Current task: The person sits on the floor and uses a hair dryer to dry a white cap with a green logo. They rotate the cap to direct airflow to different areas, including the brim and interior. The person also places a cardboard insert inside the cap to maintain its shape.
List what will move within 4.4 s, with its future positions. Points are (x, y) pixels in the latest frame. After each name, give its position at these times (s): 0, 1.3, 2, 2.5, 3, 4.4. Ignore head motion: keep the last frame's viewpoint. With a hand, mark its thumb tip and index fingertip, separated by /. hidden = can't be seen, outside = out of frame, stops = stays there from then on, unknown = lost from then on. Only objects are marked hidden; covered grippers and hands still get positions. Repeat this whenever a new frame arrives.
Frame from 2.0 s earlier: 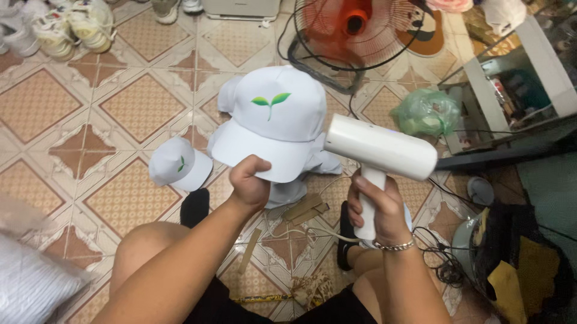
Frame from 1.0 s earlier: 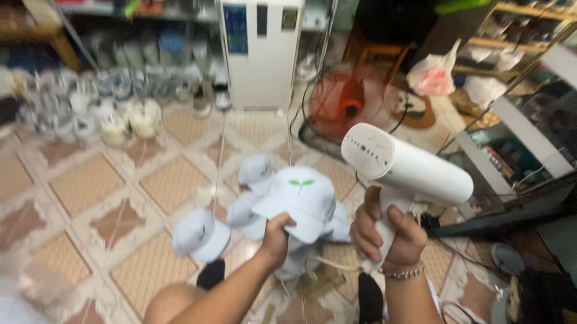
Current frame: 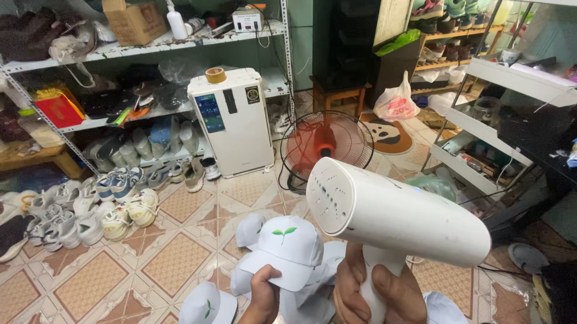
white cap with green sprout logo: (286, 250) (250, 240) (254, 241) (253, 239) (249, 236) (261, 244)
white handheld garment steamer: (395, 221) (307, 256) (311, 250) (310, 254) (311, 251) (331, 237)
left hand: (275, 272)/(280, 264) (259, 278)/(266, 267) (264, 279)/(270, 272) (270, 279)/(272, 276) (269, 278)/(270, 273) (271, 286)/(276, 275)
right hand: (380, 272)/(355, 270) (300, 283)/(306, 271) (299, 277)/(306, 270) (300, 280)/(305, 277) (300, 279)/(306, 278) (314, 263)/(320, 263)

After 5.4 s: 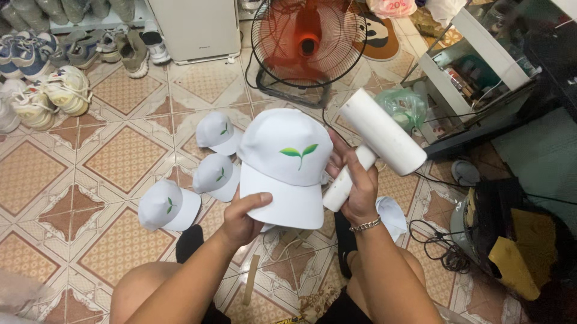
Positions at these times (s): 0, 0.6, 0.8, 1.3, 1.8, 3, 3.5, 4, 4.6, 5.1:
white cap with green sprout logo: (285, 166) (226, 144) (241, 151) (275, 151) (265, 159) (246, 152) (245, 147) (244, 145) (252, 148) hidden
white handheld garment steamer: (379, 140) (324, 150) (329, 150) (343, 147) (332, 146) (317, 160) (306, 169) (309, 166) (320, 156) (313, 151)
left hand: (255, 198)/(275, 171) (243, 176)/(229, 156) (246, 175)/(241, 161) (256, 201)/(270, 159) (250, 196)/(258, 152) (264, 195)/(254, 163) (265, 196)/(252, 166) (270, 197)/(253, 166) (269, 197)/(252, 167) unknown
right hand: (351, 153)/(344, 147) (303, 176)/(311, 173) (310, 170)/(315, 162) (323, 166)/(322, 150) (318, 168)/(316, 155) (298, 189)/(304, 189) (295, 199)/(300, 191) (296, 195)/(303, 193) (303, 185)/(309, 185) (391, 173)/(388, 165)

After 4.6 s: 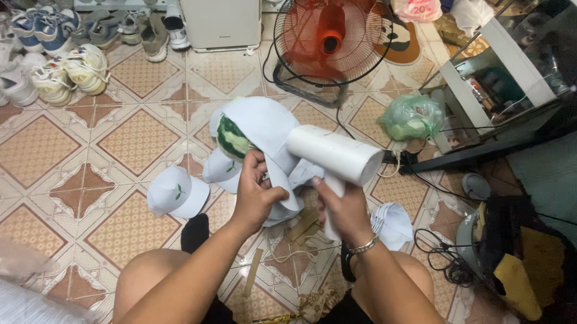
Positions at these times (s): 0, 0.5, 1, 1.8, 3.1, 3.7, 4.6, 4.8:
white cap with green sprout logo: (268, 141) hidden hidden (259, 124) (268, 138) (261, 133) (259, 132) (266, 140)
white handheld garment steamer: (334, 157) (329, 152) (323, 145) (318, 160) (342, 152) (323, 162) (314, 172) (334, 156)
right hand: (315, 185)/(320, 185) (409, 183)/(405, 175) (361, 170)/(361, 161) (300, 186)/(305, 188) (318, 176)/(324, 179) (305, 188)/(311, 188) (303, 195)/(312, 181) (312, 181)/(319, 181)

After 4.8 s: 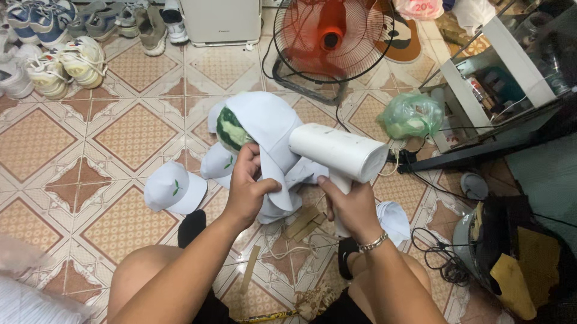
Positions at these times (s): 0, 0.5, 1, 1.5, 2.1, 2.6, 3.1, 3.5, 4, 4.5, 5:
white handheld garment steamer: (339, 156) (348, 154) (355, 152) (342, 162) (349, 158) (351, 153) (344, 159) (340, 161) (335, 163) (353, 149) (372, 151)
left hand: (277, 185)/(268, 154) (269, 173)/(266, 149) (265, 156)/(264, 148) (264, 156)/(264, 148) (263, 159)/(266, 144) (263, 158)/(265, 144) (263, 155)/(263, 144) (264, 157)/(264, 146) (271, 166)/(267, 149) (260, 173)/(259, 140) (228, 161)/(246, 126)
right hand: (317, 182)/(324, 182) (330, 180)/(337, 181) (338, 179)/(343, 175) (334, 189)/(340, 185) (342, 187)/(350, 177) (339, 183)/(344, 177) (335, 189)/(342, 182) (330, 189)/(336, 186) (326, 190)/(332, 187) (333, 177)/(338, 178) (350, 175)/(356, 172)

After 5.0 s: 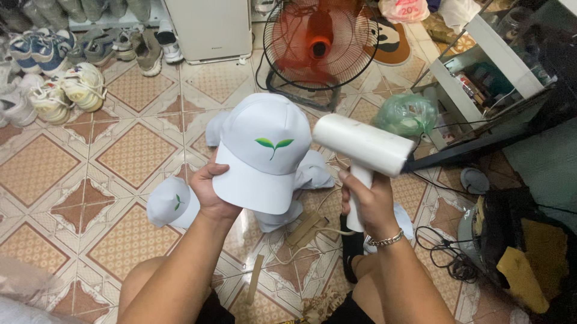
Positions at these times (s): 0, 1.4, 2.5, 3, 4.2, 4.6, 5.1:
white cap with green sprout logo: (263, 151) (247, 157) (253, 138) (310, 157) (284, 141) stops
white handheld garment steamer: (362, 148) (330, 169) (353, 150) (394, 143) (342, 157) stops
left hand: (222, 167)/(239, 133) (205, 169)/(228, 130) (236, 174)/(228, 128) (284, 188)/(294, 170) (275, 180)/(271, 168) (275, 181)/(271, 168) (280, 187)/(270, 170)
right hand: (343, 173)/(349, 170) (327, 198)/(333, 182) (329, 174)/(330, 176) (367, 165)/(356, 160) (329, 186)/(334, 177) stops

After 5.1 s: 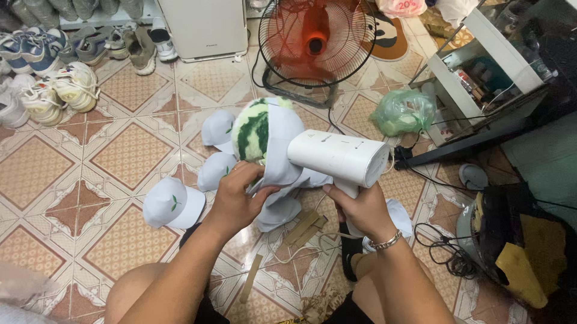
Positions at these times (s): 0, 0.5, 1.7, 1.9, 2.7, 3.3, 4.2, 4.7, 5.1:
white cap with green sprout logo: (279, 144) (278, 141) (280, 146) (277, 146) (276, 145) (271, 142) (270, 147) (299, 161) (305, 167)
white handheld garment steamer: (339, 159) (330, 163) (338, 160) (330, 168) (327, 166) (321, 169) (321, 168) (399, 140) (392, 147)
left hand: (277, 189)/(267, 173) (273, 187)/(267, 173) (275, 190)/(268, 176) (274, 191)/(266, 176) (273, 188)/(266, 174) (270, 187)/(265, 175) (272, 185)/(266, 169) (267, 188)/(266, 178) (261, 173)/(275, 169)
right hand: (326, 189)/(332, 179) (321, 194)/(326, 188) (327, 190)/(331, 183) (325, 198)/(330, 187) (316, 197)/(324, 197) (311, 198)/(320, 194) (314, 198)/(319, 185) (371, 155)/(363, 157) (362, 166)/(357, 163)

